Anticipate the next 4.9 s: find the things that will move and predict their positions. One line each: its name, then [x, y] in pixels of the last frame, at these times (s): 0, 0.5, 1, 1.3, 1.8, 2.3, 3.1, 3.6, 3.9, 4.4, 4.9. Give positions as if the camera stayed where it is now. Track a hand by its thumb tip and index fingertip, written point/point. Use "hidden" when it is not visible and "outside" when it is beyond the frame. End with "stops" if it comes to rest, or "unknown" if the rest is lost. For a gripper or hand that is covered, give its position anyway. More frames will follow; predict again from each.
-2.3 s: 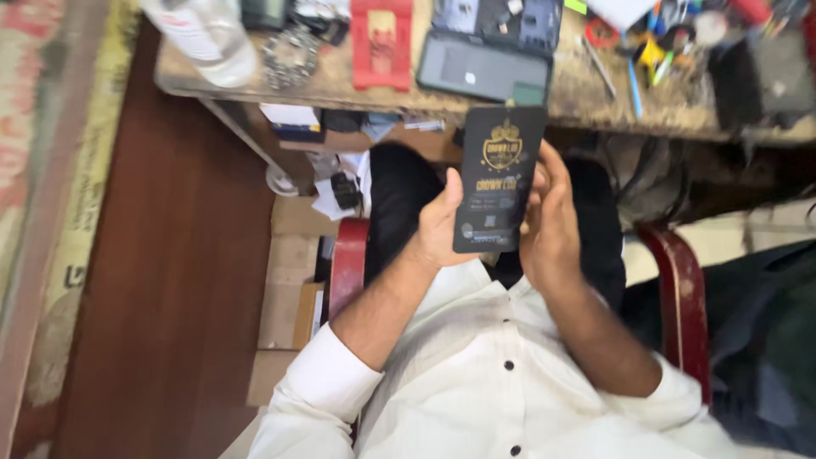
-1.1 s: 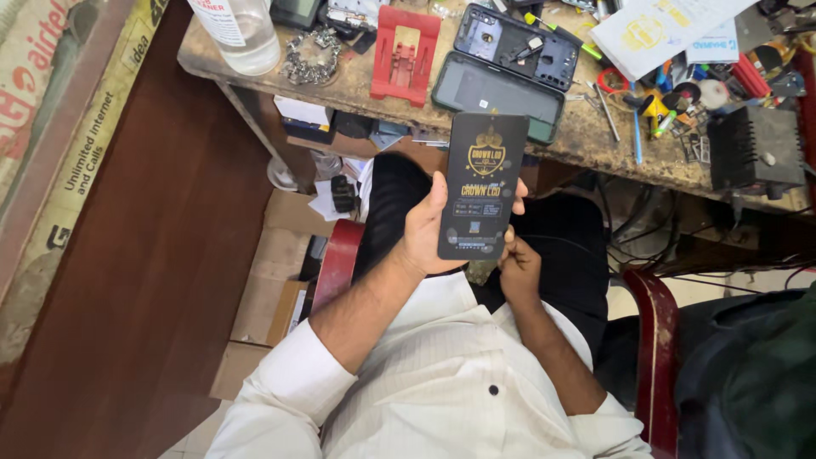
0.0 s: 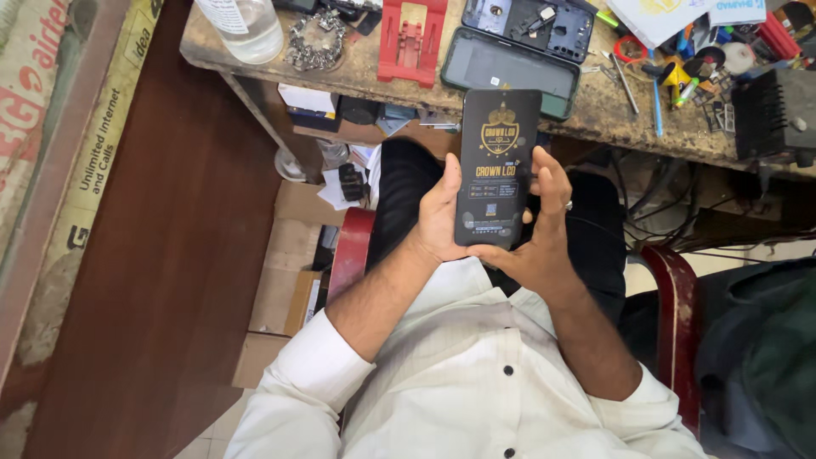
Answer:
replacement LCD screen with black front and teal back: [496, 168] [505, 173] [508, 176] [512, 183] [511, 183] [509, 177] [504, 176] [500, 173] [498, 169] [498, 165] [498, 160]
left hand: [446, 152]/[522, 157] [452, 155]/[525, 164] [451, 162]/[529, 162] [453, 169]/[530, 180] [452, 166]/[535, 178] [445, 160]/[536, 169] [440, 159]/[530, 167] [433, 156]/[525, 174] [428, 153]/[525, 159] [431, 149]/[525, 153] [430, 145]/[528, 150]
right hand: [470, 254]/[549, 171] [470, 254]/[538, 185] [467, 259]/[515, 191] [502, 235]/[542, 170] [512, 232]/[553, 174] [519, 235]/[574, 173] [519, 235]/[568, 173] [514, 240]/[554, 178] [509, 250]/[538, 192] [487, 247]/[498, 197] [500, 244]/[515, 195]

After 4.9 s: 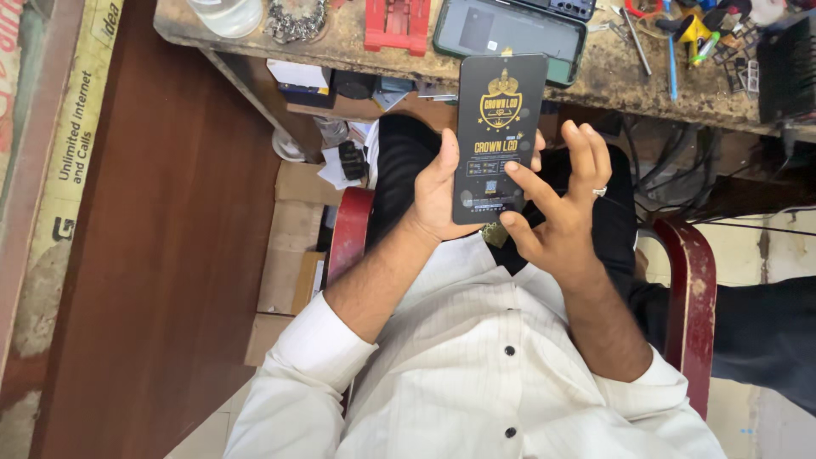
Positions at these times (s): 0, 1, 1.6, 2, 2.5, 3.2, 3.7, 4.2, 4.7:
right hand: [501, 210]/[514, 168] [494, 215]/[500, 178] [509, 216]/[520, 169] [490, 224]/[507, 165] [510, 232]/[504, 213] [524, 170]/[522, 126] [531, 225]/[518, 207] [506, 228]/[497, 210] [505, 225]/[497, 204]

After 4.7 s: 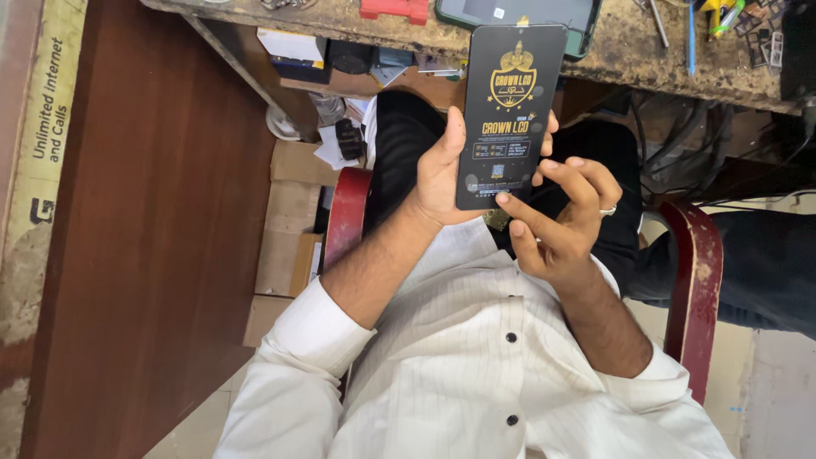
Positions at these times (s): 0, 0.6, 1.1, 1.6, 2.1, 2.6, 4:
replacement LCD screen with black front and teal back: [510, 117] [510, 118] [510, 118] [515, 127] [509, 118] [503, 124] [491, 115]
left hand: [448, 106]/[532, 110] [449, 106]/[534, 111] [448, 106]/[535, 110] [458, 114]/[537, 124] [452, 109]/[526, 113] [450, 113]/[525, 117] [429, 103]/[520, 109]
right hand: [509, 217]/[501, 196] [511, 218]/[500, 197] [515, 220]/[504, 199] [557, 162]/[571, 98] [532, 129]/[526, 92] [526, 117]/[554, 48] [532, 165]/[533, 129]

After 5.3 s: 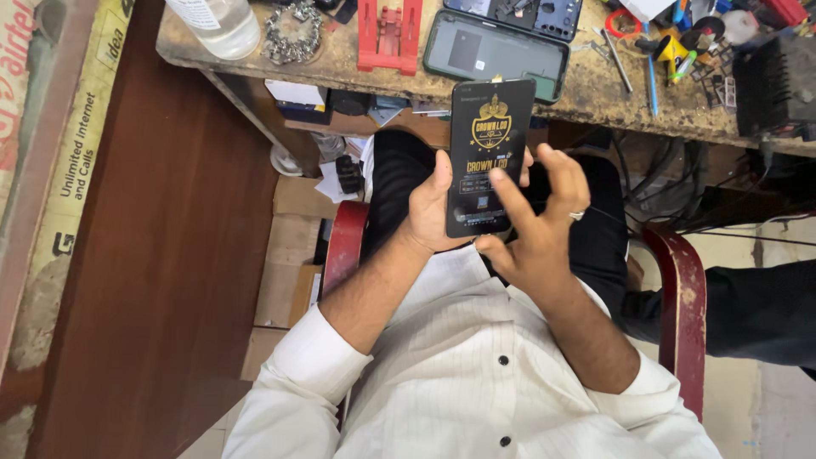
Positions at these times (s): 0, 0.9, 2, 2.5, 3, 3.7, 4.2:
opened phone body with exposed battery and circuit board: hidden hidden hidden [467, 174] [495, 190] [491, 189] [483, 188]
left hand: [435, 150]/[512, 151] [432, 152]/[510, 153] [424, 143]/[504, 133] [431, 147]/[483, 116] [451, 188]/[517, 165] [465, 211]/[521, 179] [465, 209]/[507, 168]
right hand: [470, 239]/[497, 174] [477, 238]/[503, 176] [506, 216]/[524, 171] [465, 262]/[478, 209] [504, 180]/[520, 170] [509, 170]/[518, 164] [498, 170]/[504, 163]

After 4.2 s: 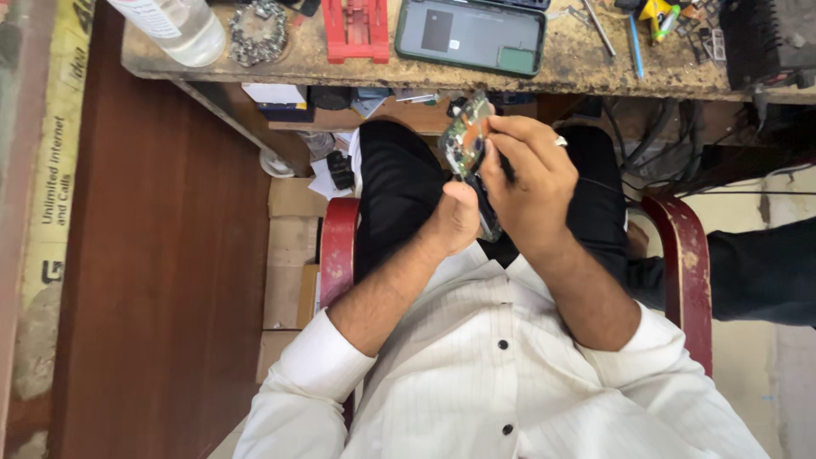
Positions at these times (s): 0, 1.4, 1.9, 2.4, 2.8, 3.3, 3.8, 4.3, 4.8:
replacement LCD screen with black front and teal back: hidden hidden hidden [439, 163] [475, 172] [489, 183] [473, 166] outside outside
opened phone body with exposed battery and circuit board: [473, 166] [469, 171] [452, 166] [482, 139] [556, 109] [527, 154] [508, 127] [480, 150] [463, 178]
yellow glue tube with green end: [655, 9] [655, 9] [655, 9] [655, 9] [655, 9] [655, 9] [655, 9] [655, 9] outside
left hand: [456, 190]/[498, 142] [403, 165]/[494, 125] [379, 159]/[446, 103] [430, 142]/[463, 116] [446, 142]/[483, 118] [439, 146]/[492, 121] [434, 156]/[473, 125] [456, 142]/[429, 97] [438, 138]/[433, 91]
right hand: [487, 144]/[491, 136] [515, 184]/[521, 178] [459, 235]/[496, 150] [486, 216]/[557, 134] [546, 205]/[672, 124] [534, 221]/[559, 150] [474, 232]/[511, 137] [477, 28]/outside outside

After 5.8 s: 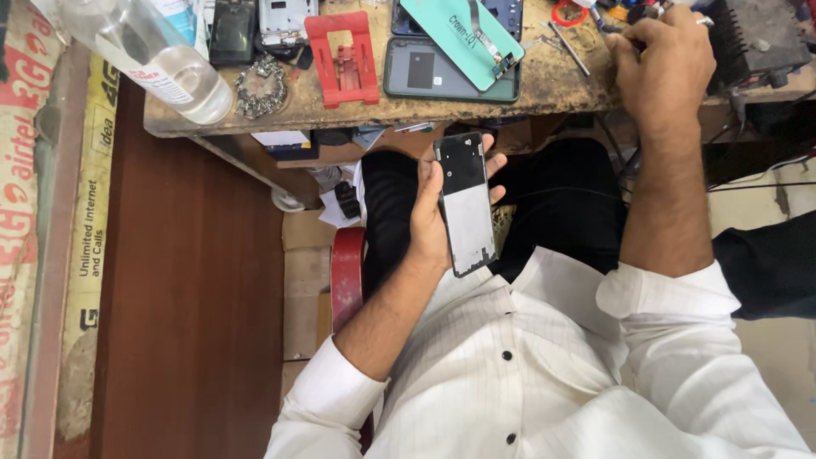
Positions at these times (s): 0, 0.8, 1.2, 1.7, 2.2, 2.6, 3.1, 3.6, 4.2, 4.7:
yellow glue tube with green end: [629, 97] [561, 191] [476, 182] [452, 183] [454, 186] [447, 193] [444, 200] [444, 207] [447, 211] hidden
left hand: [432, 165]/[453, 139] [419, 170]/[462, 133] [412, 170]/[453, 135] [419, 181]/[452, 152] [424, 182]/[455, 151] [426, 184]/[455, 153] [427, 186]/[458, 155] [430, 187]/[461, 157] [435, 189]/[463, 162] [437, 190]/[465, 163]
right hand: [617, 49]/[628, 41] [556, 191]/[547, 157] [475, 190]/[477, 168] [451, 183]/[468, 165] [453, 184]/[468, 168] [446, 189]/[463, 172] [443, 195]/[459, 178] [445, 201]/[460, 183] [449, 204]/[461, 187] unknown

